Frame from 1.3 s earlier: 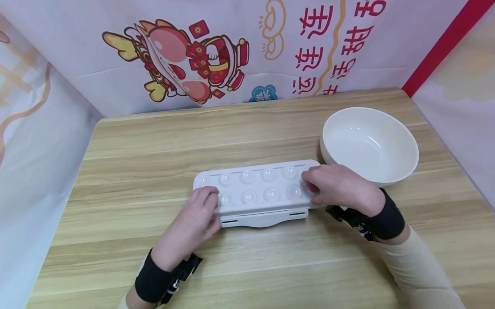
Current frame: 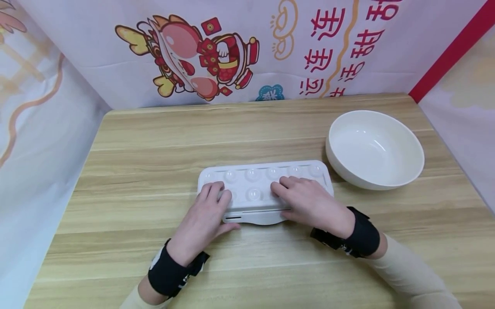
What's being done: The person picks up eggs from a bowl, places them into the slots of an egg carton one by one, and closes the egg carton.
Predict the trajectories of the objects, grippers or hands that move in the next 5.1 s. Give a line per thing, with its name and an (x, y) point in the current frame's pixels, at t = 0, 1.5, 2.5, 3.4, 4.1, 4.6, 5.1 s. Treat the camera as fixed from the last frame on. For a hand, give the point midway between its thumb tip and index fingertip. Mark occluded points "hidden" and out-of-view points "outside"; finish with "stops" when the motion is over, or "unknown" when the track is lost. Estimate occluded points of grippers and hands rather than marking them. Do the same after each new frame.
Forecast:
left hand: (230, 215) (229, 211) (246, 200) stops
right hand: (276, 205) (274, 205) (276, 205) (286, 201) (284, 201) (276, 196) (277, 195)

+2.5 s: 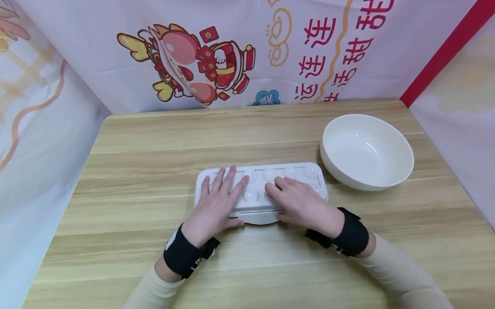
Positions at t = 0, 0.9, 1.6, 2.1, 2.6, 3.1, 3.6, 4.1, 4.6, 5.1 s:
left hand: (242, 200) (241, 200) (241, 200) (241, 199) (241, 199) (240, 197) (235, 197) (233, 197) (231, 197) (224, 194)
right hand: (271, 205) (282, 201) (279, 201) (271, 196) (272, 195) (272, 195) (272, 195) (263, 197) (241, 195) (236, 195)

